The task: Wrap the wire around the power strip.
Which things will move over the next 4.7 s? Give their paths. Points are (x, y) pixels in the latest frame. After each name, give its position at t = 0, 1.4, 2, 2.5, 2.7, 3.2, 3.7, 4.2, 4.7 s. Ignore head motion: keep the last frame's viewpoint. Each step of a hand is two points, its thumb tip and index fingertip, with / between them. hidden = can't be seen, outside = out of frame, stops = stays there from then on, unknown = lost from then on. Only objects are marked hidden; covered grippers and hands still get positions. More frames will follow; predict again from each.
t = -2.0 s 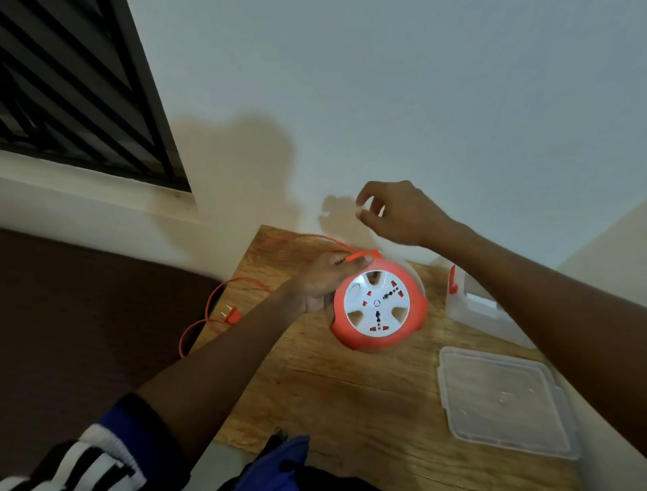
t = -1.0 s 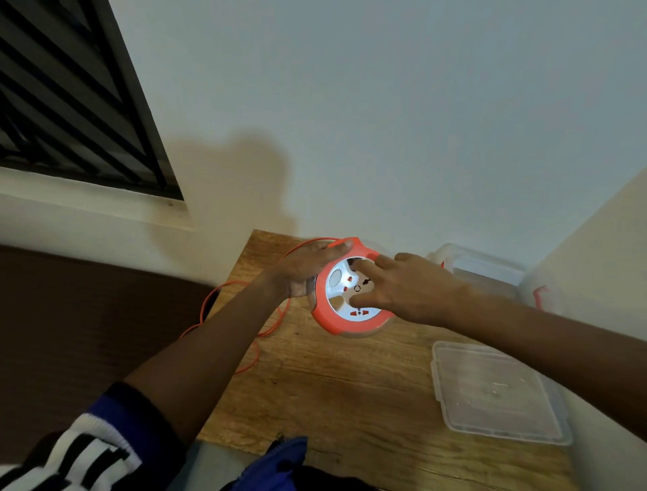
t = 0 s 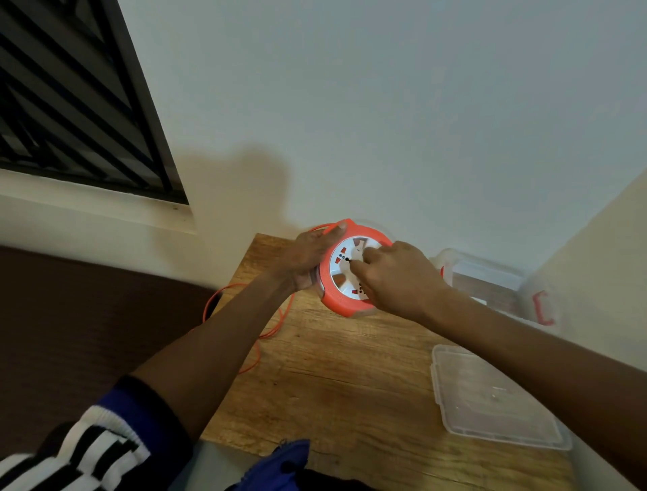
orange and white power strip reel with cord: (358, 268) (355, 293) (355, 292) (375, 280) (369, 288) (355, 310) (367, 314) (366, 323) (358, 328)
left hand: (347, 228)/(355, 239) (353, 250)/(355, 254) (356, 250)/(358, 264) (358, 242)/(367, 252) (357, 249)/(363, 259) (348, 265)/(353, 278) (355, 274)/(361, 284) (349, 285)/(354, 294) (345, 288)/(356, 300)
right hand: (372, 289)/(361, 264) (374, 305)/(348, 304) (372, 310)/(335, 289) (356, 278)/(381, 253) (372, 295)/(377, 270) (364, 330)/(348, 294) (353, 324)/(364, 290) (380, 338)/(374, 318) (369, 344)/(338, 317)

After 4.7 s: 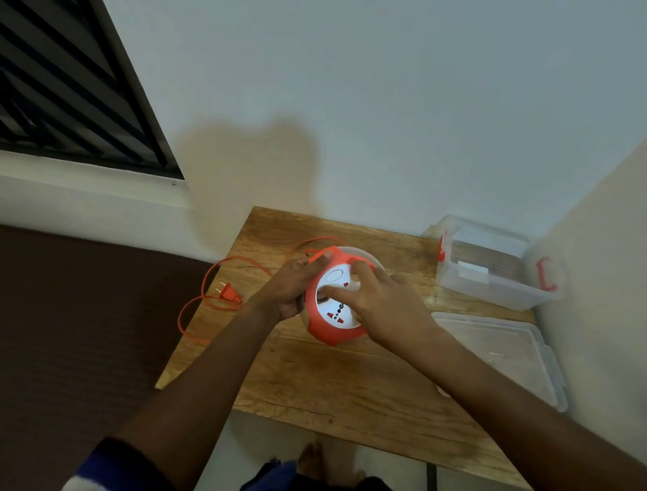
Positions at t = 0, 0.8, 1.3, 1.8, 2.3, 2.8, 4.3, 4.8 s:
orange and white power strip reel with cord: (345, 295) (352, 278) (347, 282) (342, 288) (342, 283) (338, 285) (341, 272) (353, 253)
left hand: (331, 255)/(344, 268) (333, 241)/(342, 250) (332, 243)/(340, 255) (335, 249)/(342, 260) (334, 245)/(342, 256) (327, 245)/(335, 260) (336, 236)/(342, 244) (334, 216)/(341, 224)
right hand: (355, 310)/(323, 284) (333, 280)/(354, 252) (371, 310)/(355, 302) (360, 311)/(330, 304) (352, 296)/(317, 264) (336, 305)/(339, 264) (349, 285)/(319, 258) (346, 249)/(359, 226)

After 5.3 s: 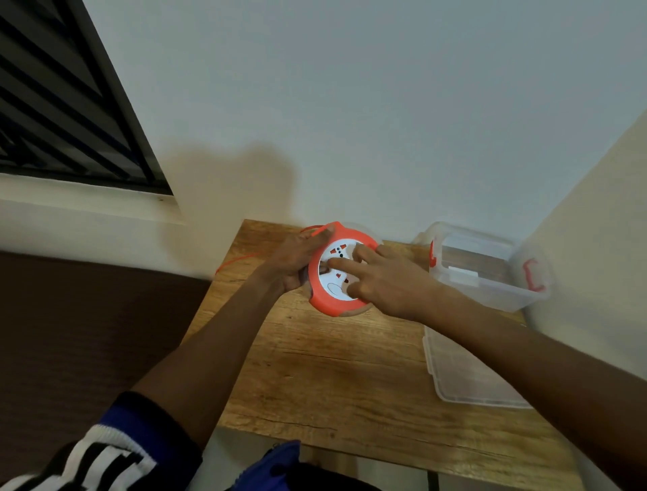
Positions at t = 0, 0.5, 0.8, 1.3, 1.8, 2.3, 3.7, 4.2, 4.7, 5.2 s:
orange and white power strip reel with cord: (346, 269) (342, 266) (341, 249) (347, 245) (341, 259) (338, 274) (336, 257) (328, 262) (325, 259) (311, 239)
left hand: (333, 230)/(340, 240) (334, 226)/(341, 235) (324, 212)/(336, 219) (329, 209)/(337, 218) (329, 220)/(340, 232) (334, 235)/(341, 245) (334, 220)/(333, 225) (319, 227)/(321, 228) (310, 226)/(317, 228) (291, 214)/(296, 208)
right hand: (376, 294)/(355, 288) (356, 286)/(321, 275) (348, 268)/(321, 235) (350, 231)/(361, 233) (372, 288)/(342, 275) (366, 302)/(326, 286) (331, 274)/(323, 236) (325, 284)/(310, 243) (324, 273)/(306, 242) (320, 259)/(289, 225)

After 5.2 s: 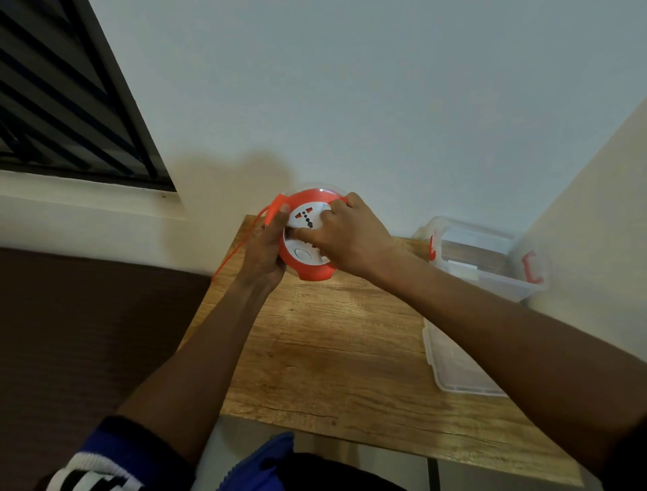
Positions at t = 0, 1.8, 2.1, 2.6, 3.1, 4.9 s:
orange and white power strip reel with cord: (313, 233) (353, 281) (368, 283) (366, 295) (362, 286) (353, 274)
left hand: (293, 207)/(298, 203) (332, 247)/(340, 249) (354, 246)/(356, 252) (354, 257)/(358, 261) (347, 249)/(351, 256) (335, 237)/(344, 249)
right hand: (322, 253)/(292, 219) (217, 102)/(220, 99) outside (305, 136)/(300, 136) (308, 217)/(306, 203) (352, 282)/(328, 257)

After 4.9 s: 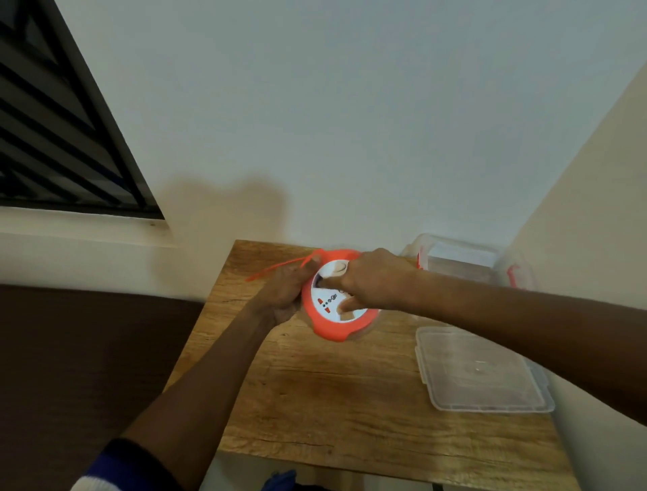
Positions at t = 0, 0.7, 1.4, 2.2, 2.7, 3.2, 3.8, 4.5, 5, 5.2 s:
orange and white power strip reel with cord: (342, 294) (335, 287) (337, 292) (334, 268) (332, 276) (327, 287) (333, 281) (336, 238) (325, 250) (303, 254)
left hand: (322, 258)/(332, 269) (326, 246)/(331, 258) (334, 249)/(333, 266) (314, 231)/(319, 240) (317, 236)/(325, 250) (325, 245)/(328, 261) (324, 241)/(331, 255) (300, 205)/(315, 215) (292, 221)/(305, 229) (274, 228)/(286, 233)
right hand: (340, 302)/(316, 278) (327, 296)/(311, 262) (357, 308)/(328, 305) (317, 281)/(317, 242) (347, 288)/(328, 279) (357, 293)/(335, 300) (346, 281)/(322, 291) (316, 246)/(321, 209) (322, 251)/(325, 222) (328, 252)/(349, 232)

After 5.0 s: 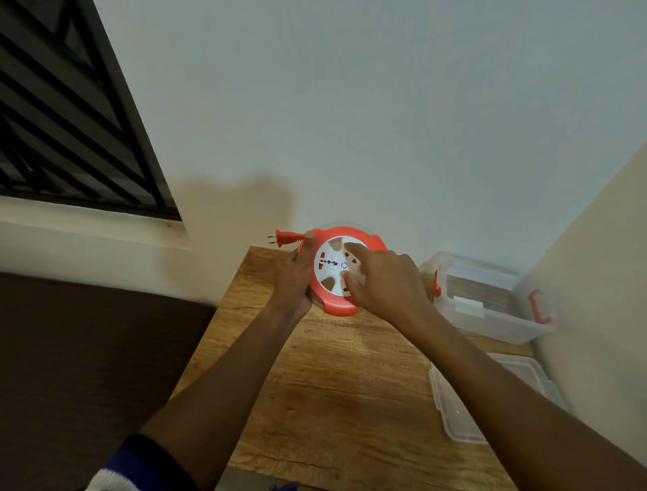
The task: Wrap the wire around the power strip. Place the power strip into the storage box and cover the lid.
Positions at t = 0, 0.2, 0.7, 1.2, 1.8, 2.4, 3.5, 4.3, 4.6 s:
orange and white power strip reel with cord: (345, 267) (321, 269) (287, 301) (280, 311) stops
clear storage box with red latches: (489, 299) (489, 299) (489, 299) (489, 299) (489, 299) (504, 296) (374, 285) (372, 293) (372, 294)
clear plastic box lid: (498, 395) (498, 395) (498, 395) (498, 395) (498, 395) (489, 397) (357, 386) (368, 404) (365, 396)
left hand: (313, 236)/(325, 244) (294, 241)/(306, 247) (266, 297)/(276, 293) (259, 309)/(258, 307) (398, 316)/(388, 304) (456, 289)/(439, 286) (323, 292)/(324, 292) (313, 289)/(313, 298) (273, 269)/(262, 273)
right hand: (342, 269)/(346, 239) (348, 269)/(369, 249) (307, 306)/(313, 300) (304, 308)/(309, 305) (445, 340)/(449, 330) (549, 420)/(564, 412) (416, 414)/(415, 406) (425, 431)/(433, 435) (314, 353)/(321, 348)

